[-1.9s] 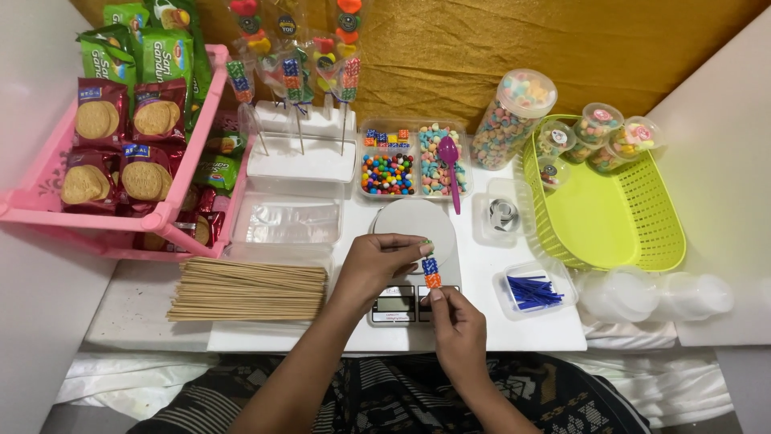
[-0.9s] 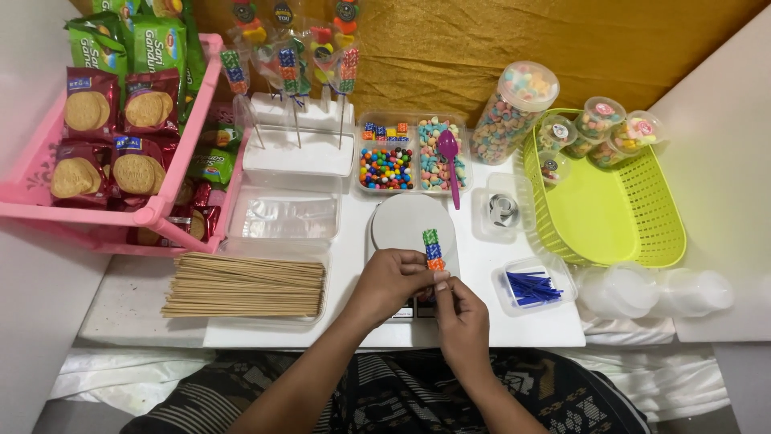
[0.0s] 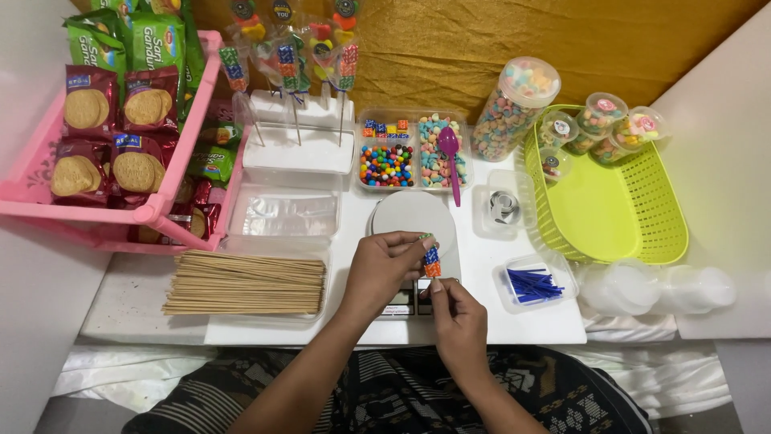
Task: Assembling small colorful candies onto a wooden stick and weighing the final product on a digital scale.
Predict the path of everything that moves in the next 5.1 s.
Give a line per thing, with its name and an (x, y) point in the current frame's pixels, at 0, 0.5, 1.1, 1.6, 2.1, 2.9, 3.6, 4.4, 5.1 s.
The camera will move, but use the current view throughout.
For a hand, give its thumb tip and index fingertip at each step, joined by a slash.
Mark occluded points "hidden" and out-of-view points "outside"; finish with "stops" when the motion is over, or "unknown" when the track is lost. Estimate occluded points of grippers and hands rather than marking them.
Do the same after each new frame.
wooden skewer with green, blue and orange candies: (432, 263) (434, 262) (434, 261) (432, 262) (436, 263) (434, 263) (437, 258) (437, 258) (449, 253)
small clear plastic bag: hidden hidden hidden hidden hidden hidden hidden (287, 208) (395, 246)
left hand: (432, 241)/(432, 241) (439, 249)/(428, 235) (448, 264)/(441, 258) (439, 255)/(440, 254) (443, 258)/(444, 258) (443, 258)/(441, 256) (304, 233)/(299, 197) (281, 186)/(288, 190) (385, 258)/(395, 244)
right hand: (435, 284)/(424, 299) (438, 281)/(427, 301) (438, 279)/(432, 304) (435, 280)/(427, 303) (441, 276)/(444, 311) (437, 280)/(425, 297) (443, 275)/(424, 292) (442, 276)/(424, 294) (452, 273)/(435, 290)

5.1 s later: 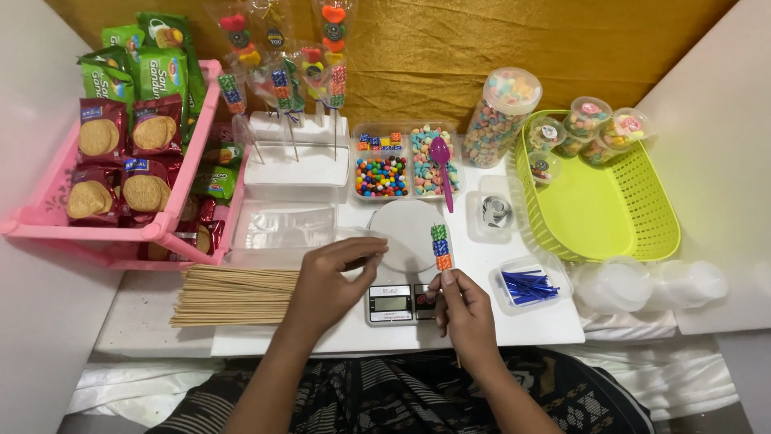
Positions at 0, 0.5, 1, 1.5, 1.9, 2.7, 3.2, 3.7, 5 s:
wooden skewer with green, blue and orange candies: (442, 256) (423, 264) (409, 275) (412, 271) (410, 274) (416, 273) (413, 274) (415, 275) (421, 281)
left hand: (379, 262)/(388, 248) (400, 264)/(408, 262) (403, 254)/(403, 254) (398, 254)/(406, 245) (394, 255)/(409, 245) (407, 253)/(407, 251) (409, 255)/(410, 253) (409, 255)/(412, 252) (392, 256)/(381, 238)
right hand: (446, 274)/(430, 291) (428, 282)/(415, 292) (416, 292)/(412, 308) (421, 287)/(412, 309) (419, 289)/(411, 311) (422, 289)/(412, 300) (418, 291)/(409, 304) (418, 291)/(402, 294) (422, 287)/(409, 291)

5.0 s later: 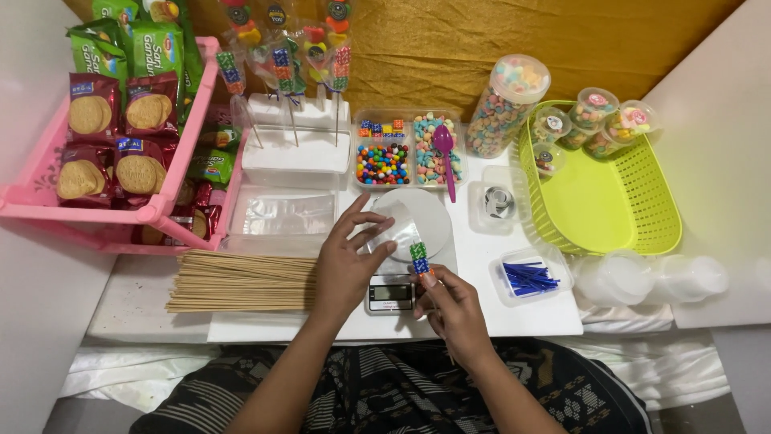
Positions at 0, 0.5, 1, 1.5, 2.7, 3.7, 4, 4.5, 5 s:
wooden skewer with green, blue and orange candies: (423, 271) (425, 272) (429, 268) (429, 268) (410, 280) (405, 268) (407, 263) (409, 259) (405, 251)
left hand: (395, 245)/(384, 226) (404, 254)/(401, 239) (402, 256)/(363, 226) (409, 261)/(417, 255) (395, 240)/(397, 238) (396, 244)/(395, 237) (412, 256)/(395, 245) (414, 257)/(403, 247) (422, 266)/(411, 270)
right hand: (424, 277)/(410, 280) (427, 277)/(411, 278) (431, 272)/(416, 275) (432, 272)/(415, 272) (413, 283)/(400, 295) (415, 287)/(398, 292) (415, 286)/(398, 286) (417, 284)/(404, 289) (418, 283)/(408, 292)

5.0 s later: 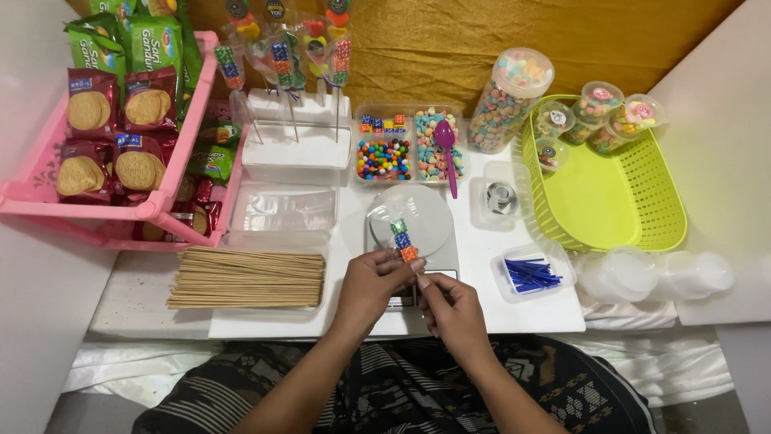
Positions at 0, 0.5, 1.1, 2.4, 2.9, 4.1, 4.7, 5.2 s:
wooden skewer with green, blue and orange candies: (406, 247) (405, 242) (398, 234) (378, 223) (370, 226) (366, 230) (385, 222) (387, 222)
small clear plastic bag: (395, 227) (400, 227) (393, 225) (377, 222) (368, 224) (361, 223) (384, 220) (385, 219)
left hand: (422, 262)/(411, 266) (416, 254)/(422, 257) (413, 256)/(416, 253) (391, 234)/(391, 231) (389, 235)/(400, 240) (370, 215)/(374, 220) (396, 238)/(403, 229) (390, 236)/(402, 227)
right hand: (419, 279)/(409, 288) (421, 280)/(414, 297) (419, 281)/(412, 302) (411, 290)/(405, 302) (411, 291)/(404, 292) (410, 294)/(404, 293) (410, 296)/(400, 296) (407, 298)/(396, 300)

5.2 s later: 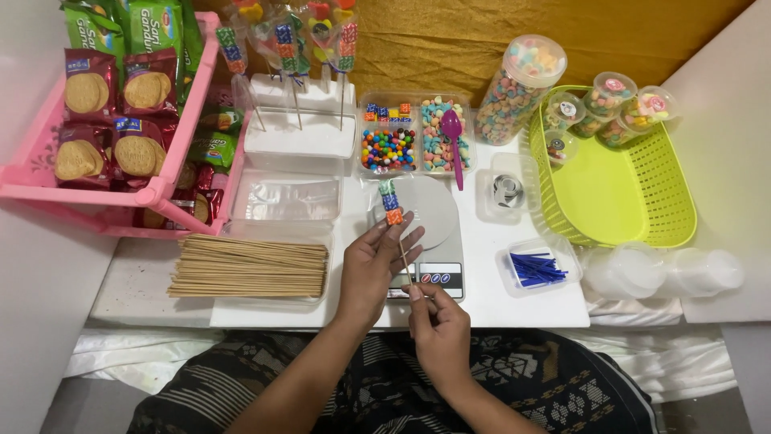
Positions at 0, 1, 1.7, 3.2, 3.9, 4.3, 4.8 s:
wooden skewer with green, blue and orange candies: (393, 213) (397, 214) (400, 215) (446, 237) (475, 267) (445, 253) (444, 252)
small clear plastic bag: (392, 211) (396, 211) (399, 212) (446, 235) (474, 270) (444, 252) (442, 254)
left hand: (396, 228)/(408, 219) (411, 237)/(420, 223) (410, 237)/(422, 226) (458, 285)/(463, 278) (476, 321)/(492, 328) (461, 304)/(476, 306) (428, 281)/(425, 280)
right hand: (412, 292)/(401, 293) (416, 294)/(405, 291) (414, 295)/(404, 297) (455, 256)/(441, 247) (485, 295)/(456, 270) (455, 271)/(434, 270) (446, 270)/(444, 258)

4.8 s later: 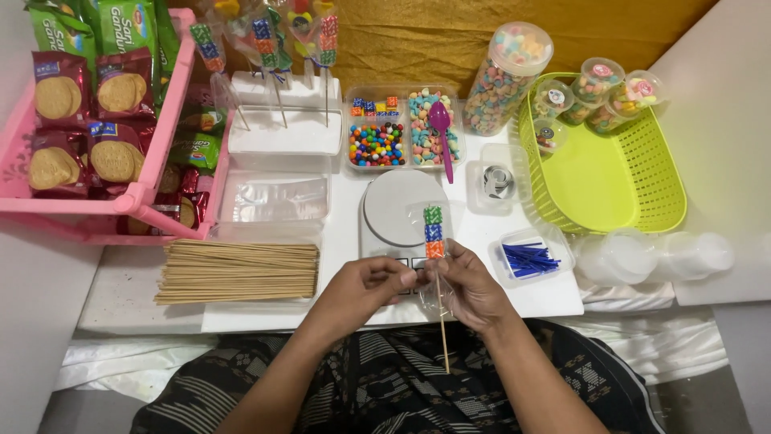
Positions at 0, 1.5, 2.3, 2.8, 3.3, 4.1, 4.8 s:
wooden skewer with green, blue and orange candies: (434, 245) (390, 245) (400, 246) (395, 242) (392, 240) (401, 241) (391, 239)
small clear plastic bag: (432, 247) (388, 240) (398, 239) (392, 236) (391, 235) (398, 235) (390, 233)
left hand: (417, 275)/(416, 274) (402, 257)/(412, 251) (412, 260)/(418, 260) (407, 258)/(414, 255) (403, 254)/(410, 256) (417, 257)/(428, 257) (405, 253)/(421, 268)
right hand: (436, 263)/(434, 251) (404, 286)/(403, 266) (419, 286)/(411, 262) (417, 269)/(389, 261) (415, 280)/(413, 298) (415, 281)/(401, 292) (415, 280)/(402, 301)

